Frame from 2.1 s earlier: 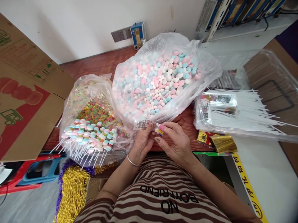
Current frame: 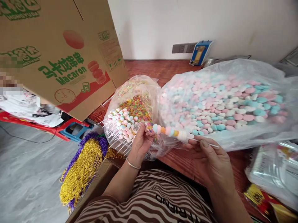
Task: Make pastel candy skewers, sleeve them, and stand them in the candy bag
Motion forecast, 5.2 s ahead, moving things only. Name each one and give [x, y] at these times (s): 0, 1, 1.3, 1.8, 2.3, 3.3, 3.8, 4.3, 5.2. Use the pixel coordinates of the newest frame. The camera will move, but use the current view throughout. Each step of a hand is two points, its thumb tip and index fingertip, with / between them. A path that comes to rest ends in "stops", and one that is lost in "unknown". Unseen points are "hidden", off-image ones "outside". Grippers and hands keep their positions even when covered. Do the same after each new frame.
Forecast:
clear printed candy sleeve: [148, 128] [157, 127] [165, 129] [168, 130] [173, 133] [178, 128] [187, 134] [193, 128] [200, 134]
pastel candy skewer: [175, 133] [180, 141] [176, 142] [177, 141] [179, 140] [185, 139] [188, 140] [193, 129] [200, 134]
left hand: [143, 120]/[144, 129] [164, 124]/[158, 126] [168, 122]/[165, 120] [174, 119]/[170, 117] [178, 117]/[176, 123] [186, 113]/[184, 118] [195, 120]/[195, 120] [209, 135]/[206, 135] [216, 150]/[210, 148]
right hand: [201, 141]/[198, 137] [202, 159]/[190, 157] [191, 163]/[182, 161] [190, 163]/[184, 159] [186, 158]/[183, 153] [192, 158]/[188, 152] [193, 152]/[189, 158] [197, 153]/[192, 153] [207, 159]/[202, 147]

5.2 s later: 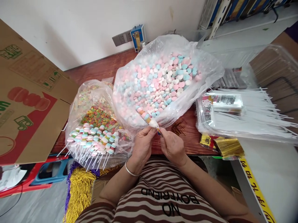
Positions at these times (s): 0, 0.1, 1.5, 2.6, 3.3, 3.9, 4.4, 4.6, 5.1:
clear printed candy sleeve: [148, 118] [147, 119] [145, 126] [154, 122] [159, 124] [172, 123] [170, 118] [165, 117] [157, 142]
pastel candy skewer: [148, 119] [148, 119] [145, 127] [155, 126] [159, 127] [170, 124] [168, 120] [164, 119] [159, 139]
gold twist tie: hidden hidden hidden [163, 136] [161, 138] [159, 128] [160, 127] [161, 129] [162, 133]
left hand: [158, 128]/[158, 127] [158, 129]/[157, 127] [152, 134]/[153, 133] [162, 137]/[161, 135] [164, 139]/[164, 138] [158, 130]/[163, 129] [162, 128]/[161, 129] [162, 128]/[160, 130] [150, 136]/[150, 132]
right hand: [161, 137]/[156, 128] [161, 136]/[156, 131] [175, 122]/[176, 122] [173, 138]/[166, 128] [171, 139]/[166, 139] [162, 132]/[162, 135] [163, 128]/[164, 133] [163, 127]/[163, 127] [167, 136]/[168, 141]

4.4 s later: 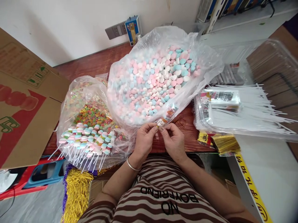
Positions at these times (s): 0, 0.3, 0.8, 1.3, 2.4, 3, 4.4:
clear printed candy sleeve: [168, 116] [163, 115] [155, 142] [154, 143] hidden hidden hidden
pastel candy skewer: [166, 118] [162, 117] [157, 139] [155, 144] hidden hidden hidden
gold twist tie: [158, 126] [159, 128] [160, 132] hidden hidden hidden hidden
left hand: [160, 126]/[159, 128] [160, 127]/[158, 128] [147, 137]/[147, 132] [166, 165]/[178, 172] unknown
right hand: [161, 127]/[161, 131] [160, 126]/[160, 126] [165, 135]/[166, 141] [156, 151]/[160, 155] [151, 157]/[148, 158] [204, 100]/[205, 93] [163, 128]/[168, 136]

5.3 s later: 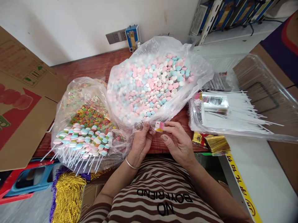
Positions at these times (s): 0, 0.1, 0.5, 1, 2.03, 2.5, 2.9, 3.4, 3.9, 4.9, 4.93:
clear printed candy sleeve: [149, 126] [149, 127] [149, 128] [150, 128] [77, 176] [64, 179] [89, 150] [105, 137] [112, 128] [120, 123] [120, 123]
pastel candy skewer: hidden hidden hidden hidden hidden hidden [94, 139] [130, 134] [137, 132] [133, 131] [133, 131]
left hand: [149, 123]/[147, 126] [150, 124]/[148, 127] [150, 124]/[149, 130] [146, 121]/[149, 126] [65, 173]/[71, 179] [54, 176]/[61, 180] [78, 146]/[81, 152] [103, 131]/[106, 137] [115, 121]/[115, 123] [122, 114]/[124, 115] [123, 114]/[125, 115]
right hand: [163, 136]/[159, 129] [161, 136]/[157, 129] [159, 136]/[155, 131] [156, 135]/[153, 132] [84, 146]/[86, 148] [68, 150]/[71, 152] [106, 129]/[103, 128] [147, 137]/[142, 134] [153, 140]/[147, 135] [148, 144]/[142, 139] [148, 143]/[142, 139]

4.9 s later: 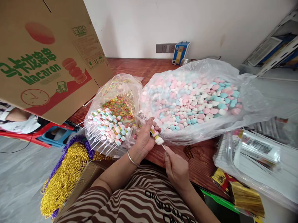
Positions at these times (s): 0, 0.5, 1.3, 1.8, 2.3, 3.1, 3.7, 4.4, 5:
clear printed candy sleeve: [147, 124] [151, 129] [156, 124] [159, 130] [163, 130] [169, 133] [170, 131] [155, 127] [168, 137]
pastel candy skewer: [156, 136] [157, 137] [160, 135] [161, 136] [164, 134] [169, 133] [171, 132] [156, 129] [167, 138]
left hand: [154, 117]/[154, 119] [148, 109]/[152, 107] [158, 114]/[162, 116] [165, 115]/[167, 121] [169, 121]/[170, 123] [180, 142]/[182, 142] [178, 143]/[177, 142] [166, 143]/[162, 145] [163, 142]/[161, 147]
right hand: [165, 154]/[160, 148] [169, 153]/[161, 156] [169, 148]/[163, 154] [168, 149]/[164, 146] [167, 147]/[164, 154] [177, 147]/[176, 141] [176, 155]/[174, 143] [182, 154]/[178, 154] [200, 160]/[198, 162]

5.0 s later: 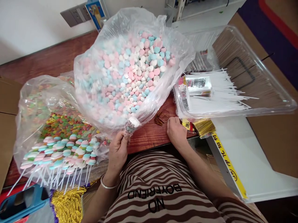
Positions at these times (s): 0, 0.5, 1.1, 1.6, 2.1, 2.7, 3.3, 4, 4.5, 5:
clear printed candy sleeve: [131, 126] [149, 128] [153, 125] [144, 120] [152, 121] [148, 118] [145, 125] [110, 187] hidden hidden
pastel candy skewer: [131, 127] [147, 129] [151, 126] [144, 123] [151, 123] [147, 121] [144, 134] [110, 189] hidden hidden
gold twist tie: hidden [159, 125] [145, 132] [143, 134] [144, 133] [143, 130] [144, 147] hidden hidden hidden
left hand: [128, 135]/[130, 139] [132, 137]/[139, 135] [140, 136]/[145, 128] [144, 132]/[144, 132] [142, 135]/[146, 130] [143, 133]/[147, 125] [136, 142]/[150, 149] [117, 160]/[116, 138] unknown
right hand: [170, 122]/[169, 124] [160, 128]/[160, 130] [149, 135]/[150, 141] [147, 132]/[148, 133] [147, 135]/[149, 140] [145, 131]/[146, 133] [148, 152]/[147, 159] [113, 162]/[117, 164] [187, 74]/[188, 83] [180, 76]/[183, 78]

